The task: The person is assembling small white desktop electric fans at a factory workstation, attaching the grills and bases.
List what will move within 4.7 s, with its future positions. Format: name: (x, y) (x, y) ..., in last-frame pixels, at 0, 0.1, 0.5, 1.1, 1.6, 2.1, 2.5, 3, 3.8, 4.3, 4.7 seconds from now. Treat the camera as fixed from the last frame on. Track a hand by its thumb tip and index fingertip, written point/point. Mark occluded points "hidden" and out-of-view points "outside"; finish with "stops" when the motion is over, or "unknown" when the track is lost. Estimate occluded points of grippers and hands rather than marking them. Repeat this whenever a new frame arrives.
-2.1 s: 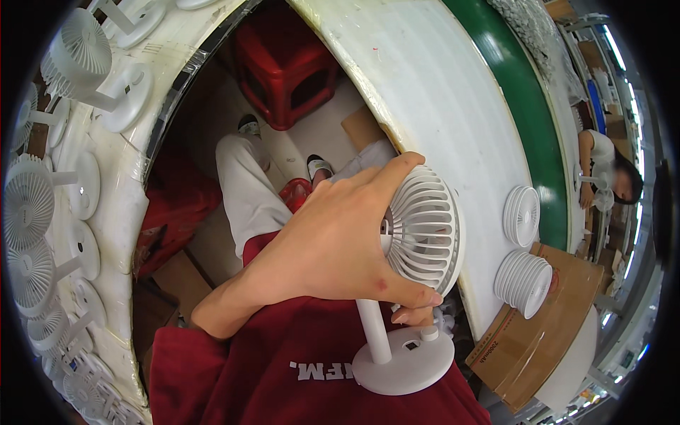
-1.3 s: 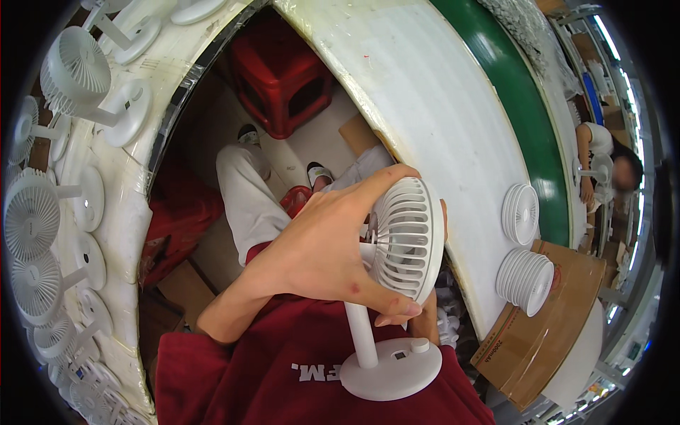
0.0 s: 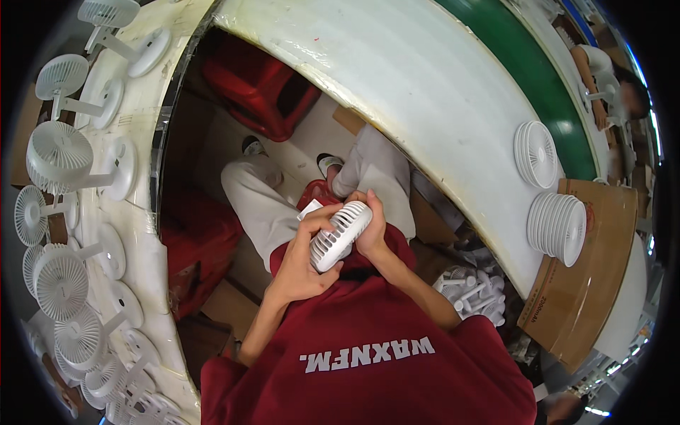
white desk fan: (339, 237) (341, 241) (295, 220) (276, 221) (297, 223) (289, 216) (316, 240) (291, 378) (263, 322) (258, 321) (186, 375)
left hand: (338, 264)/(345, 225) (342, 266)/(347, 222) (286, 233)/(303, 183) (242, 206)/(255, 188) (266, 212)/(276, 196) (245, 230)/(236, 194) (301, 289)/(278, 269) (297, 401)/(271, 423) (226, 325)/(209, 334) (220, 343)/(213, 350) (186, 419)/(181, 424)
right hand: (370, 192)/(346, 207) (371, 197)/(347, 212) (305, 187)/(304, 194) (259, 250)/(245, 201) (285, 251)/(276, 202) (359, 136)/(357, 88) (441, 64)/(439, 53) (448, 52)/(446, 46) (459, 63)/(457, 57) unknown

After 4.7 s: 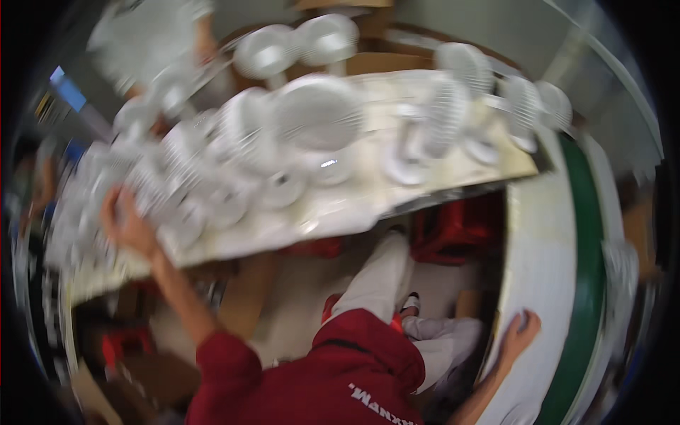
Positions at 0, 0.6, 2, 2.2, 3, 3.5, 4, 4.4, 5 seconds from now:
white desk fan: hidden hidden outside outside (587, 365) (508, 241) (488, 213) (483, 236) (367, 300)
round white fan grill: outside outside (445, 249) (426, 245) (434, 261) (498, 330) (488, 324) (494, 320) (370, 311)
left hand: (124, 193)/(118, 188) (448, 278)/(455, 279) (511, 253)/(519, 254) (533, 377)/(552, 391) (589, 356)/(614, 349) (489, 212)/(527, 208) (468, 218)/(505, 196) (470, 240)/(492, 214) (370, 295)/(387, 273)
right hand: (518, 318)/(526, 311) outside (446, 260)/(469, 271) (424, 241)/(448, 251) (442, 279)/(461, 280) (501, 340)/(514, 350) (462, 315)/(507, 335) (475, 313)/(511, 332) (320, 303)/(391, 315)

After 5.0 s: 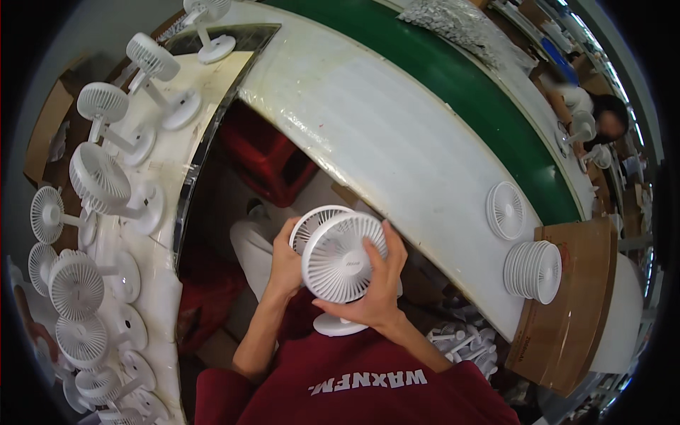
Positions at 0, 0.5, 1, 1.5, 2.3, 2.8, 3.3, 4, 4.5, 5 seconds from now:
white desk fan: (331, 255) (340, 284) (345, 283) (368, 282) (433, 267) (431, 251) (410, 244) (345, 267) (325, 291) (300, 268)
round white fan grill: (346, 258) (343, 277) (347, 272) (389, 260) (468, 232) (460, 225) (428, 231) (356, 271) (333, 296) (297, 263)
left hand: (326, 249)/(313, 224) (326, 258)/(324, 244) (307, 239)/(329, 242) (385, 313)/(363, 213) (460, 300)/(404, 197) (460, 289)/(405, 184) (415, 245)/(395, 172) (344, 291)/(344, 231) (329, 310)/(340, 261) (283, 266)/(297, 220)
right hand: (314, 297)/(357, 241) (326, 311)/(352, 254) (330, 307)/(351, 243) (365, 321)/(387, 221) (469, 312)/(409, 228) (462, 338)/(428, 196) (403, 319)/(420, 188) (384, 248)/(362, 223) (359, 259)/(332, 268) (301, 262)/(319, 222)

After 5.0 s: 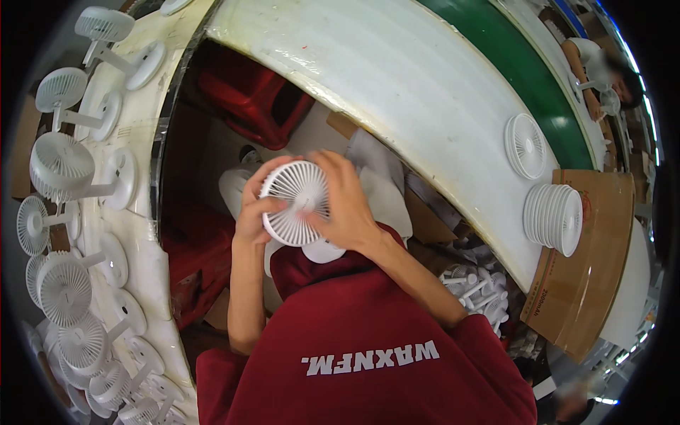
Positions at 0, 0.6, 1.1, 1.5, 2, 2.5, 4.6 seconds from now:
white desk fan: (300, 208) (274, 219) (283, 227) (308, 210) (240, 253) outside hidden
round white fan grill: (297, 203) (262, 215) (269, 226) (299, 209) (243, 254) outside hidden
left hand: (283, 208)/(294, 159) (236, 207)/(250, 189) (242, 220)/(252, 200) (294, 210)/(281, 181) (257, 278)/(214, 240) outside unknown
right hand: (301, 201)/(318, 159) (262, 250)/(244, 206) (270, 257)/(251, 213) (298, 240)/(280, 194) (387, 57)/(389, 32) (401, 56)/(402, 42) (389, 105)/(394, 85)

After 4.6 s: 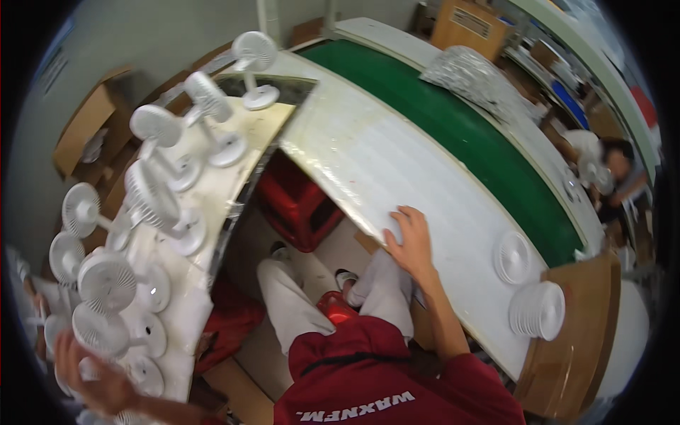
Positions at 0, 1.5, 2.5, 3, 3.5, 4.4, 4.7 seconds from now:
round white fan grill: (513, 257) (507, 258) (437, 213) (415, 201) (402, 206) (312, 209) (292, 210)
white desk fan: hidden hidden (566, 213) (566, 213) (566, 213) (566, 213) (540, 239)
right hand: (384, 232)/(389, 214) (489, 283)/(497, 267) (451, 216)/(459, 206) (417, 232)/(424, 232) (395, 227)/(427, 207) (281, 235)/(320, 198) (274, 237)/(302, 214)

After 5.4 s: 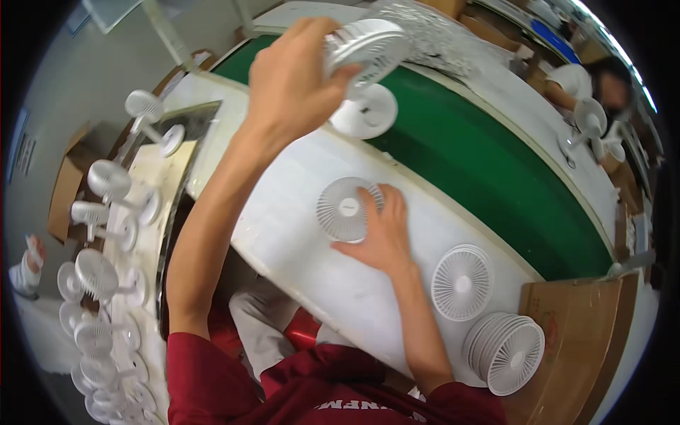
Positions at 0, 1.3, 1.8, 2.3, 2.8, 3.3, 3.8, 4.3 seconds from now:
round white fan grill: (350, 209) hidden (436, 189) (436, 189) (436, 189) (436, 189) (441, 185) (445, 198)
white desk fan: (364, 66) (401, 98) (400, 132) (332, 161) (268, 228) (296, 191) (366, 132) (350, 155)
small glue bottle with blue tip: hidden (155, 175) (176, 193) (505, 87) (590, 167) (572, 139) hidden hidden
left hand: (344, 69)/(337, 36) (385, 124)/(384, 93) (383, 153)/(388, 116) (329, 169)/(318, 144) (252, 246)/(205, 264) (294, 211)/(252, 219) (357, 144)/(339, 121) (341, 159)/(318, 129)
right hand: (339, 243)/(360, 191) (383, 137)/(378, 110) (164, 220)/(186, 199) (498, 95)/(510, 93) (578, 168)/(583, 174) (561, 145)/(566, 152) (427, 200)/(420, 149) (415, 196)/(440, 153)

